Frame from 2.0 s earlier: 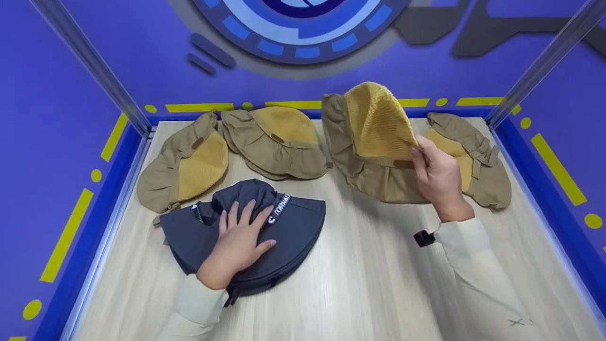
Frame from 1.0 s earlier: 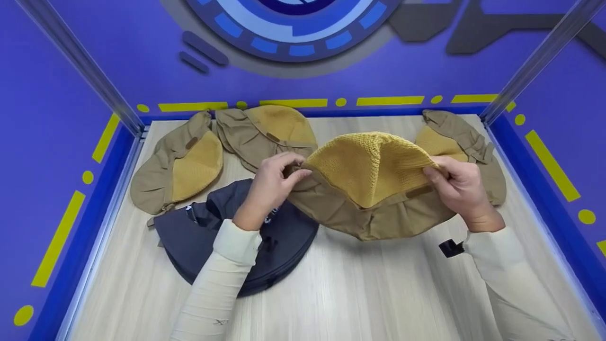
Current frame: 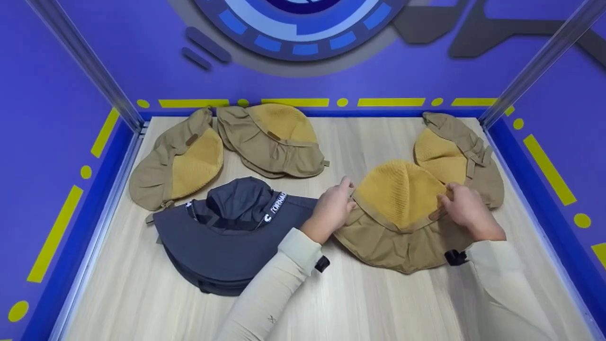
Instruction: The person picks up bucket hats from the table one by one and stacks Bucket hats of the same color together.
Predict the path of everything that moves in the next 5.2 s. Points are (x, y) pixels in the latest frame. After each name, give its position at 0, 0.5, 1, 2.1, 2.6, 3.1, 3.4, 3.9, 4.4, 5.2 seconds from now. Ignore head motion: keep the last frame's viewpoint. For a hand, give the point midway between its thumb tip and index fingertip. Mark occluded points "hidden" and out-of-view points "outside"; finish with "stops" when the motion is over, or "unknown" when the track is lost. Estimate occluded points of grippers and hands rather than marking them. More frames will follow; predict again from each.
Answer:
khaki bucket hat with yellow crown: (400, 216) (398, 219) (398, 222) (403, 231) stops
khaki bucket hat with yellow crown: (459, 159) (459, 159) (459, 159) (459, 154) (456, 130) (428, 132) (416, 139) (403, 152) (392, 181) (399, 201)
left hand: (357, 199) (348, 208) (367, 209) (391, 236) unknown
right hand: (442, 196) (433, 206) (433, 196) (459, 168) (491, 138) (465, 129) (457, 136) (445, 151) (430, 167) (435, 186)

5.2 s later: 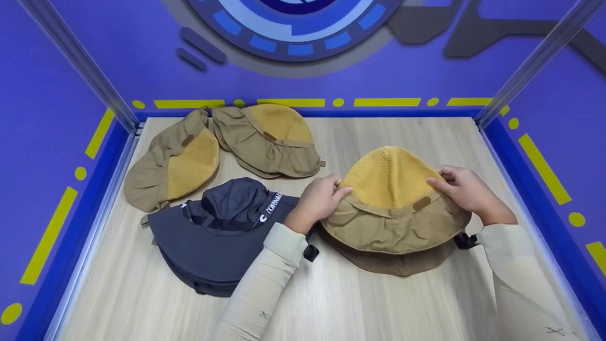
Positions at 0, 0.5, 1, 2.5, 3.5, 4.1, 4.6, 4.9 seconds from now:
khaki bucket hat with yellow crown: (394, 201) (397, 219) (392, 221) stops
khaki bucket hat with yellow crown: (268, 140) (268, 140) (268, 140) (269, 141) (274, 137) (276, 133) (292, 135) (305, 155)
left hand: (347, 194) (355, 211) (353, 216) (248, 145) (262, 139) (262, 137) (276, 140) (285, 158)
right hand: (431, 186) (431, 206) (424, 201) (373, 225) (372, 225) (372, 225) (376, 224) (392, 196)

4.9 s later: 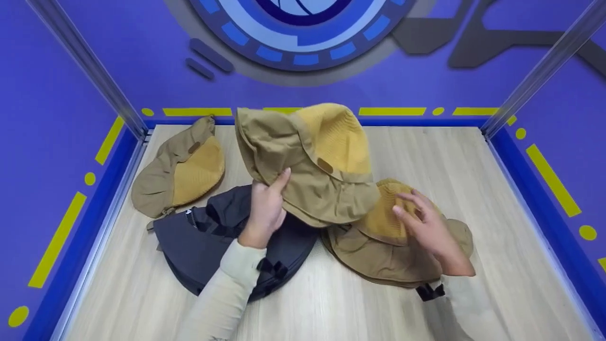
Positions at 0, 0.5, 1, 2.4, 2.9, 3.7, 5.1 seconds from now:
khaki bucket hat with yellow crown: (309, 164) (335, 201) (364, 195) (404, 217) (407, 229) (403, 230) (400, 231)
left hand: (289, 166) (309, 199) (291, 192) (352, 219) (357, 226) (357, 222) (242, 158)
right hand: (396, 206) (385, 202) (419, 191) (449, 202) (447, 214) (410, 209) (381, 234)

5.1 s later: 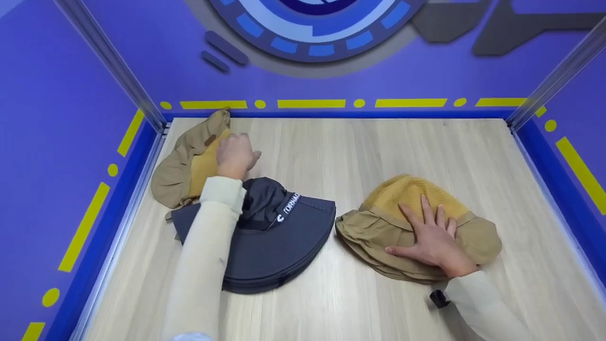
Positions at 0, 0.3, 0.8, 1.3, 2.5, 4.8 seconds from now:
khaki bucket hat with yellow crown: (192, 161) (193, 159) (194, 158) (189, 158) (288, 132) (366, 174)
left hand: (256, 151) (240, 159) (225, 163) (210, 155) (248, 142) (288, 197)
right hand: (396, 228) (397, 228) (396, 229) (396, 229) (403, 214) unknown

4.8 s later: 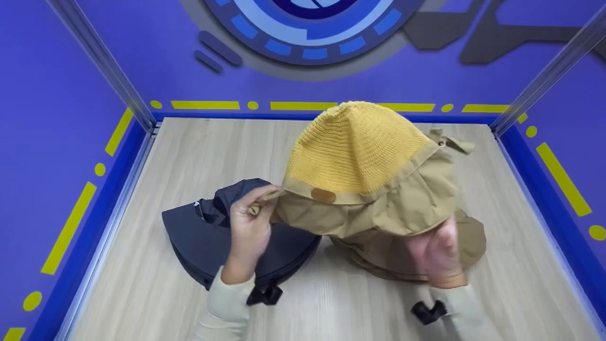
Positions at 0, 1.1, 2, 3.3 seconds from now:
khaki bucket hat with yellow crown: (365, 172) (406, 194) (405, 222) (401, 210)
left hand: (284, 196) (342, 199) (342, 227) unknown

